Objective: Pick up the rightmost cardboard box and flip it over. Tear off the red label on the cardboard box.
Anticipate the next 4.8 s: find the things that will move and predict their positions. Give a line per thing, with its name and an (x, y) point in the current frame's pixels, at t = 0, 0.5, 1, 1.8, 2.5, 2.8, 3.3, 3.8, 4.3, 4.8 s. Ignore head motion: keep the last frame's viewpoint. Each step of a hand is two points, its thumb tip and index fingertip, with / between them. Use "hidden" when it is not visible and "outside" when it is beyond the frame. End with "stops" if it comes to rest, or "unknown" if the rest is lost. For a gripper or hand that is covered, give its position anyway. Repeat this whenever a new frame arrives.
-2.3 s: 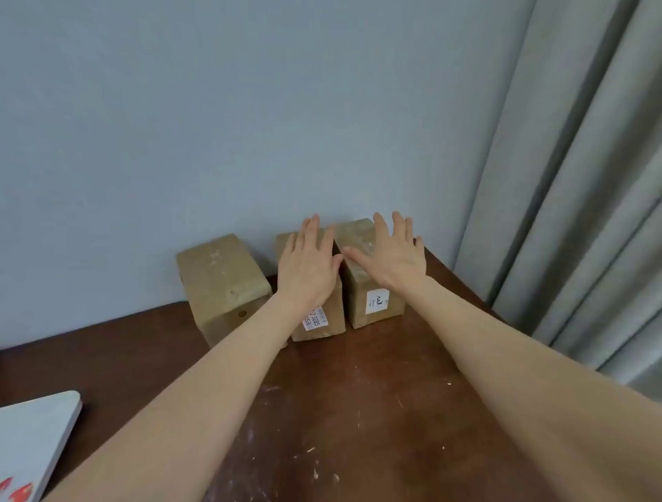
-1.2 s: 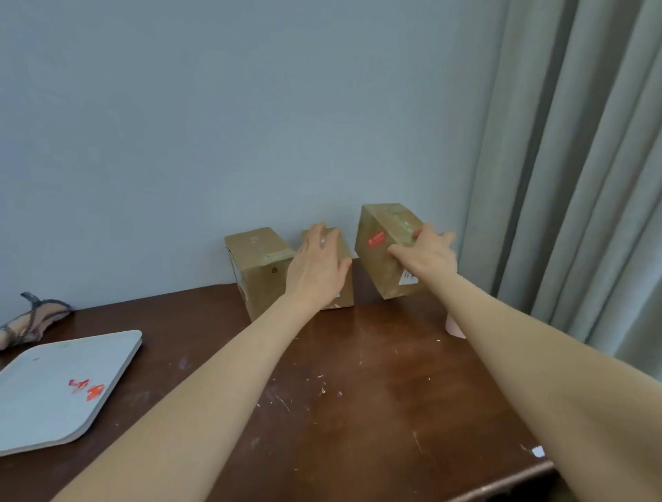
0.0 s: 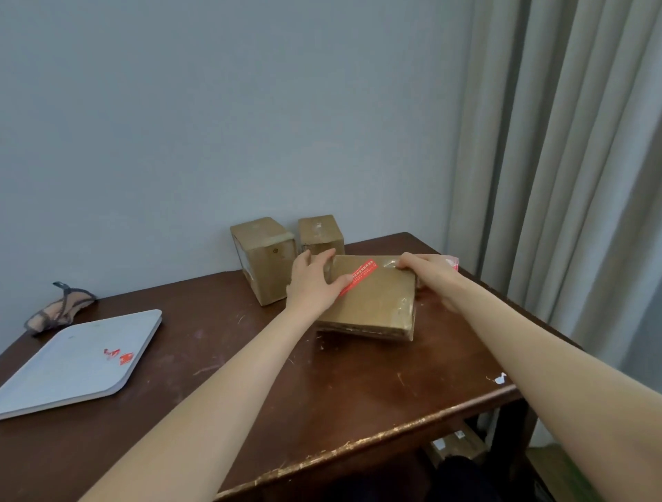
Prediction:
left hand: (353, 273)/(334, 246) (353, 283)/(323, 241) (342, 259)/(346, 240) (362, 252)/(365, 251) (362, 250)/(367, 247) (362, 249)/(365, 251) (360, 248)/(363, 256) (359, 248)/(361, 257) stops
right hand: (395, 263)/(392, 269) (395, 256)/(397, 260) (379, 258)/(384, 256) stops

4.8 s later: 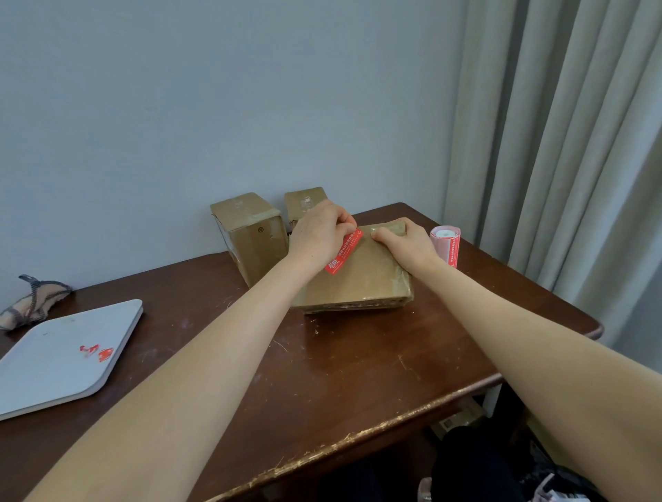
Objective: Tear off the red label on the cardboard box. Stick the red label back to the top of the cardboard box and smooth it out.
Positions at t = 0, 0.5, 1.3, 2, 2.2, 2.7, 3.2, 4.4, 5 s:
brown cardboard box: (356, 269) (356, 269) (352, 269) (371, 275) stops
red label strip: (344, 252) (343, 252) (344, 238) (345, 220) (345, 213) (348, 212) (338, 194) (368, 207) (366, 232)
left hand: (351, 218)/(352, 228) (351, 219)/(352, 229) (341, 206)/(345, 212) (326, 203)/(327, 205) (325, 199)/(324, 200) (327, 206)/(327, 205) (320, 173)/(324, 172) (349, 211)/(350, 212) (343, 228)/(344, 237)
right hand: (375, 228)/(382, 227) (375, 228)/(383, 228) (373, 230)/(382, 232) (392, 223)/(399, 226) (381, 201)/(389, 222) (363, 214)/(365, 223) (360, 186)/(374, 203) (387, 191)/(397, 204) (389, 223)/(392, 226)

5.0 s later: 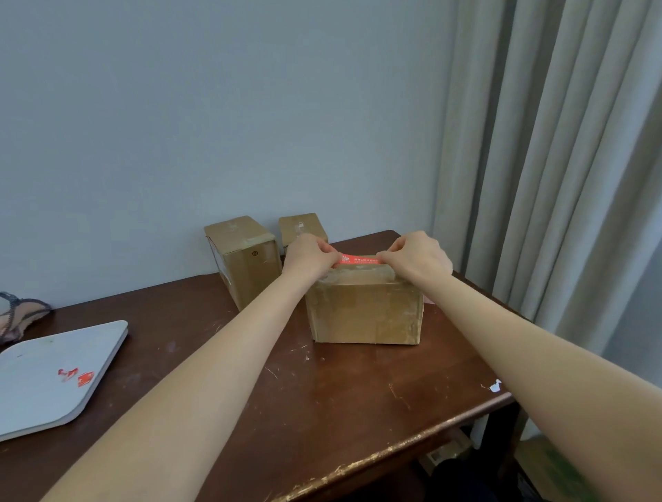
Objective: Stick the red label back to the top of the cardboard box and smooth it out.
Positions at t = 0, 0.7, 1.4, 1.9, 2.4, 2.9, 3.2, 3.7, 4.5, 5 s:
red label strip: (359, 260) (360, 269) (364, 271) stops
left hand: (336, 255)/(337, 264) (340, 264)/(331, 278) (343, 261)/(313, 242) (340, 265)/(324, 255) (345, 271)/(325, 255) (327, 267)/(322, 252) (346, 270)/(348, 250) (363, 298)/(345, 268) (359, 300)/(334, 273) (359, 305)/(340, 266)
right hand: (381, 252)/(383, 255) (383, 256)/(385, 263) (379, 253)/(400, 242) (384, 263)/(388, 253) (388, 271)/(387, 255) (402, 263)/(389, 246) (377, 274)/(375, 254) (363, 303)/(380, 269) (372, 304)/(387, 263) (366, 305)/(381, 263)

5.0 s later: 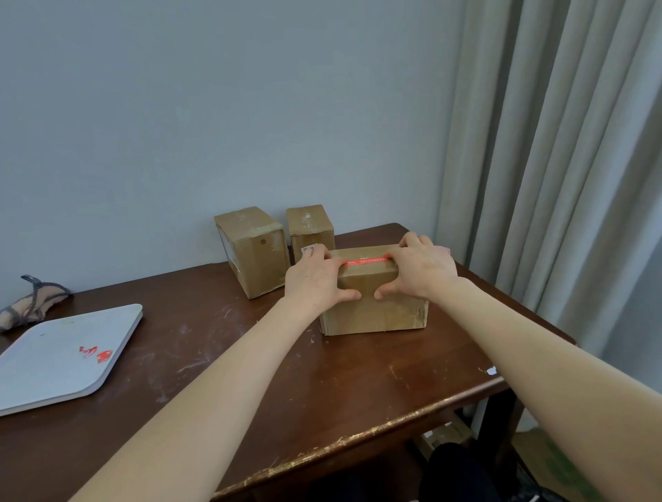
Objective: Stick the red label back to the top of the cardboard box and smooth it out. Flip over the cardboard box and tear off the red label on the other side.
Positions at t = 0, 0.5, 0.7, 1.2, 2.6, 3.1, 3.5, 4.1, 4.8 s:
brown cardboard box: (373, 292) (373, 292) (373, 292) (373, 292) (373, 292) (371, 288) (361, 250) (358, 270) (359, 286)
red label strip: hidden hidden hidden hidden hidden hidden hidden (363, 242) (352, 254)
left hand: (362, 291)/(345, 254) (358, 284)/(346, 257) (358, 284)/(346, 259) (358, 284)/(342, 249) (355, 288)/(341, 260) (336, 291)/(314, 277) (314, 234)/(307, 236) (308, 235)/(304, 226) (320, 253)/(319, 237)
right hand: (370, 291)/(384, 252) (378, 287)/(388, 255) (376, 288)/(387, 259) (376, 288)/(386, 244) (379, 290)/(388, 254) (396, 294)/(424, 264) (402, 230)/(413, 234) (388, 232)/(395, 237) (375, 263)/(383, 250)

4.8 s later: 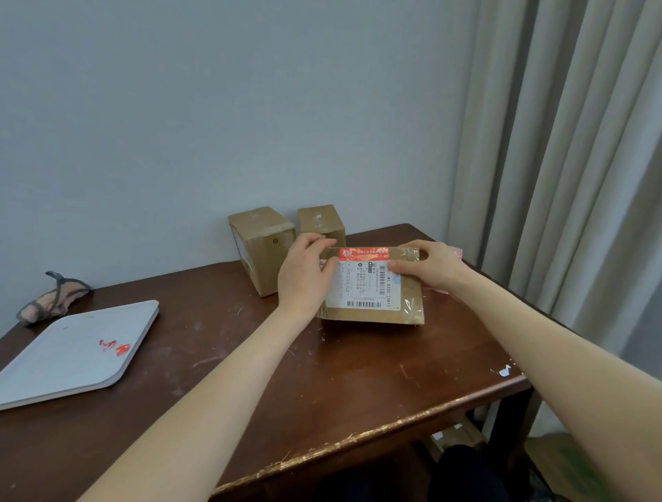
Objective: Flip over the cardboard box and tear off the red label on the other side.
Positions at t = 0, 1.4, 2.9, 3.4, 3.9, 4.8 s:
brown cardboard box: (370, 286) (369, 287) (368, 288) (367, 289) (367, 291) (375, 301)
left hand: (332, 252)/(331, 236) (338, 251)/(337, 250) (336, 248)/(338, 260) (335, 249)/(337, 262) (331, 247)/(330, 259) (346, 243)/(348, 248)
right hand: (386, 262)/(395, 250) (386, 266)/(395, 255) (387, 267)/(395, 252) (387, 267)/(395, 252) (387, 271)/(394, 254) (384, 238)/(393, 249)

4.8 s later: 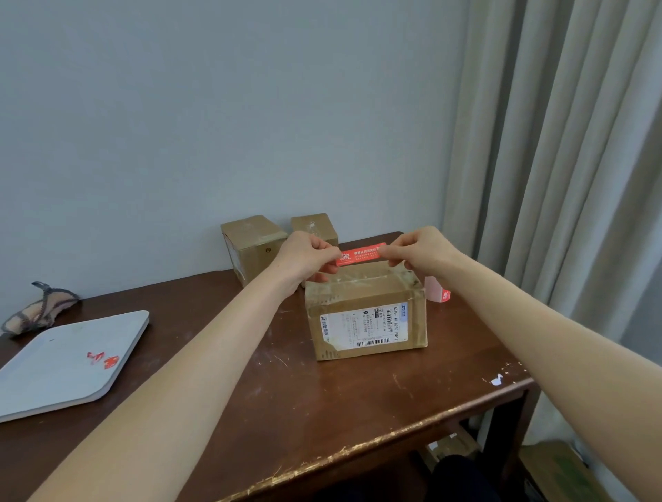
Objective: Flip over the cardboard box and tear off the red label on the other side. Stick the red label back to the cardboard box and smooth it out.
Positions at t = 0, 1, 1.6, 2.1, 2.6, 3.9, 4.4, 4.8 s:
red label strip: (361, 255) (356, 279) stops
left hand: (338, 253)/(340, 257) (337, 274)/(332, 265) (344, 275)/(347, 258) (360, 311)/(342, 277) (358, 312)/(348, 275) (355, 311)/(330, 280) (358, 310)/(353, 270) (361, 311)/(340, 269)
right hand: (376, 248)/(385, 258) (378, 275)/(385, 280) (383, 259)/(373, 260) (364, 312)/(370, 278) (368, 312)/(370, 279) (372, 313)/(383, 279) (369, 313)/(365, 271) (370, 313)/(378, 267)

